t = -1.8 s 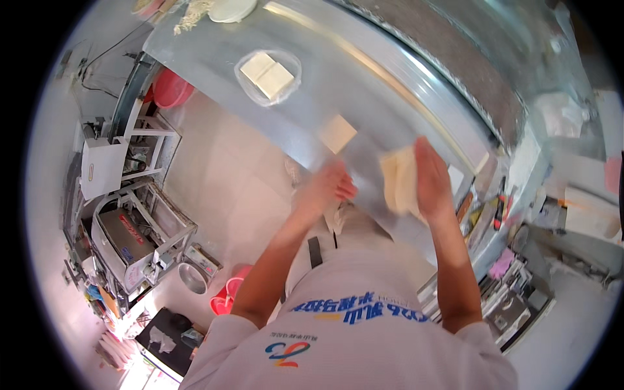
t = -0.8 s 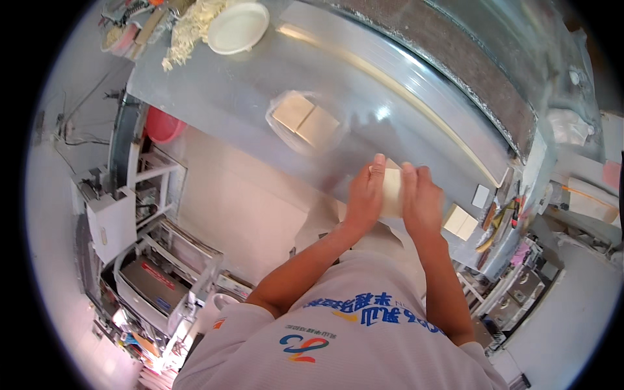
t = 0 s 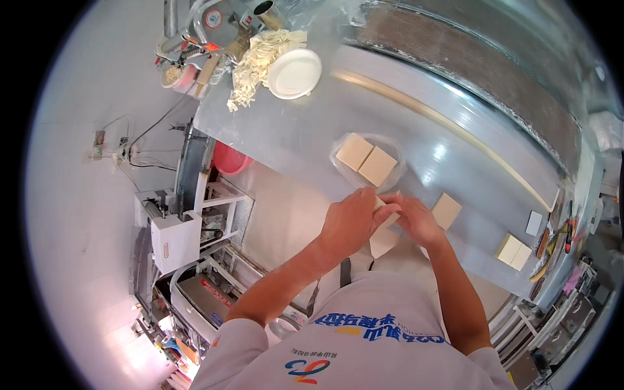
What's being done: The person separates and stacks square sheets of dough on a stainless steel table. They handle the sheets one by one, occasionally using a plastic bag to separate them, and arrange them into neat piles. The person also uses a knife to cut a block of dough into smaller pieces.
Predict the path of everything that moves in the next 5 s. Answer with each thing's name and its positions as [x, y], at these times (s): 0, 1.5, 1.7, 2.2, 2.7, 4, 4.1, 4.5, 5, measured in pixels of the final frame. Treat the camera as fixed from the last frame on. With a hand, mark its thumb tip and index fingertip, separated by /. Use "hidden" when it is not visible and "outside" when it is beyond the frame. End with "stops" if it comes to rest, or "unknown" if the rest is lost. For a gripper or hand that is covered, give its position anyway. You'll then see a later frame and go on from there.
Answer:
stack of square dough sheets: [386, 213] [353, 151] stops
stack of square dough sheets: [508, 249] [508, 249] [502, 253] [487, 263] [477, 288] [451, 232] [448, 229] [428, 226] [455, 260]
left hand: [393, 204]/[373, 201] [332, 166]/[326, 169] [353, 221]/[352, 227] [476, 289]/[474, 278] [471, 295]/[467, 285] [434, 195]/[462, 211] [430, 196]/[453, 213] [428, 181]/[433, 202] [469, 240]/[449, 227]
right hand: [396, 197]/[377, 196] [398, 187]/[399, 174] [504, 232]/[504, 223] [492, 260]/[496, 254] [481, 261]/[471, 272] [463, 203]/[471, 221] [461, 202]/[467, 220] [507, 205]/[488, 218] [496, 196]/[476, 184]

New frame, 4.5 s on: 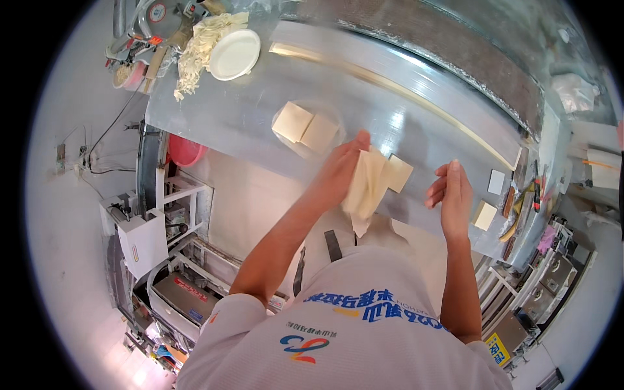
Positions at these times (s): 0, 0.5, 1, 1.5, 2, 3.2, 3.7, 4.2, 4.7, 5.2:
stack of square dough sheets: [292, 122] [292, 122] [292, 122] [292, 122] [292, 122] [234, 125] [214, 115] [234, 114] [294, 117] [256, 113]
stack of square dough sheets: [367, 183] [401, 217] [318, 199] [322, 139] [322, 138] [264, 133] [244, 121] [266, 125] [318, 131] [280, 128]
clear plastic bag: [307, 130] [307, 130] [307, 130] [307, 130] [307, 130] [248, 131] [228, 121] [247, 119] [300, 125] [262, 118]
left hand: [363, 138]/[373, 160] [416, 195]/[393, 184] [278, 162]/[311, 172] [317, 142]/[323, 147] [308, 152]/[299, 158] [215, 125]/[217, 127] [195, 116]/[199, 120] [219, 105]/[224, 107] [273, 124]/[279, 127] [225, 102]/[226, 100]
right hand: [458, 157]/[439, 173] [438, 144]/[416, 136] [336, 193]/[325, 174] [327, 134]/[332, 127] [330, 127]/[332, 113] [282, 129]/[284, 132] [259, 117]/[266, 119] [269, 120]/[274, 127] [279, 137]/[280, 132] [325, 193]/[325, 191]

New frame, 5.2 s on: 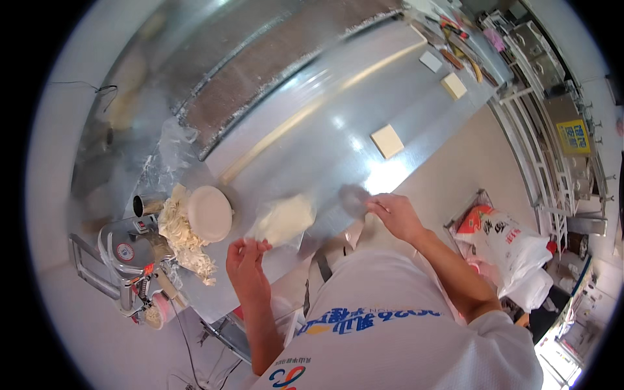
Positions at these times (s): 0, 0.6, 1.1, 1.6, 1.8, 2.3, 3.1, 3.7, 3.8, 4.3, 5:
stack of square dough sheets: [275, 224] [251, 254] stops
stack of square dough sheets: [298, 213] [269, 238] stops
clear plastic bag: [283, 220] [257, 248] stops
clear plastic bag: hidden hidden hidden hidden hidden hidden outside outside outside [418, 44] [437, 173]
left hand: [252, 241]/[250, 240] [242, 241]/[236, 239] [404, 192]/[398, 198] [425, 165]/[417, 172] [427, 164]/[420, 170] [418, 100]/[414, 105] outside outside outside [409, 45]/[406, 42] [415, 174]/[415, 165]
right hand: [373, 205]/[371, 205] [415, 113]/[417, 116] outside outside outside outside outside [395, 6]/[390, 3] [401, 15]/[396, 12] [448, 34]/[439, 24] [436, 141]/[429, 141]

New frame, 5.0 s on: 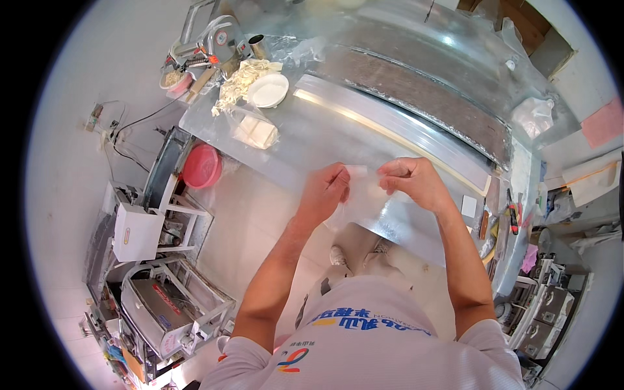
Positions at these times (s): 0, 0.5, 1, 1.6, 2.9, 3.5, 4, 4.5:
clear plastic bag: [361, 197] [354, 221] [354, 215] [360, 206] [369, 220] [355, 183] [330, 171] [329, 160]
left hand: [349, 171]/[357, 175] [347, 185]/[347, 202] [335, 194]/[331, 192] [358, 220]/[360, 221] [330, 187]/[331, 189] [321, 170]/[314, 165] [297, 165]/[296, 165] [310, 159]/[307, 158]
right hand: [383, 181]/[382, 180] [381, 199]/[381, 199] [377, 216]/[385, 214] [364, 229]/[368, 228] [420, 229]/[411, 218] [391, 170]/[392, 160] [365, 172]/[361, 169] [364, 149]/[366, 137]

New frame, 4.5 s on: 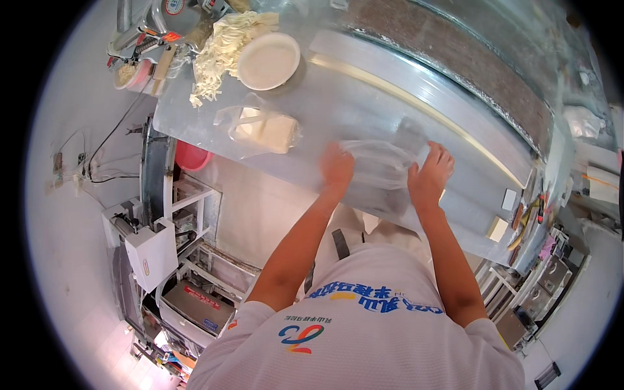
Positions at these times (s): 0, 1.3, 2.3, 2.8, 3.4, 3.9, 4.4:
stack of square dough sheets: [497, 229] [496, 229] [470, 269] [520, 243] [491, 215] [483, 222] [492, 232]
left hand: [344, 153]/[340, 151] [375, 208]/[374, 205] [478, 275]/[467, 260] [479, 247]/[470, 247] [469, 217]/[470, 222] [480, 205]/[494, 207] [493, 214]/[490, 217]
right hand: [426, 160]/[431, 147] [501, 225]/[501, 216] [481, 261]/[473, 259] [531, 230]/[515, 244] [504, 194]/[488, 205] [503, 204]/[495, 212] [515, 218]/[503, 223]

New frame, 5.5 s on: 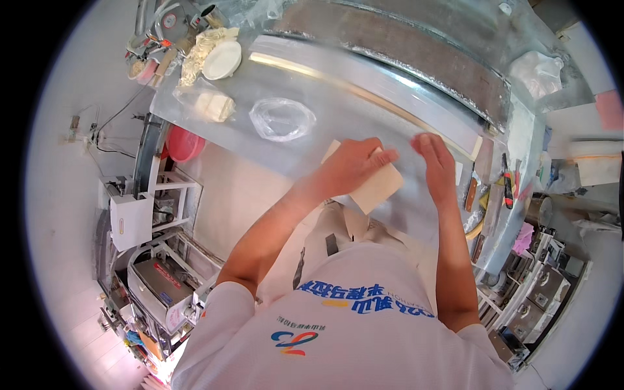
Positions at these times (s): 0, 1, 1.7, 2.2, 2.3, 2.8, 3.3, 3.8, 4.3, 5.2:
stack of square dough sheets: [376, 186] [363, 185] [385, 164] [372, 173] [368, 174] [363, 190] [365, 198] [371, 206] [374, 211] [374, 200]
left hand: [393, 153]/[377, 165] [326, 135]/[348, 156] [366, 146]/[398, 143] [361, 171]/[369, 155] [370, 186]/[368, 158] [366, 202]/[369, 172] [378, 211]/[379, 183] [379, 224]/[382, 190] [377, 231]/[382, 197] [380, 215]/[383, 191]
right hand: [429, 135]/[415, 141] [365, 179]/[372, 164] [375, 155]/[383, 145] [378, 166]/[384, 156] [375, 171]/[380, 158] [372, 175]/[367, 157] [382, 200]/[373, 182] [378, 202]/[379, 192] [381, 200]/[382, 191] [387, 206]/[376, 185]

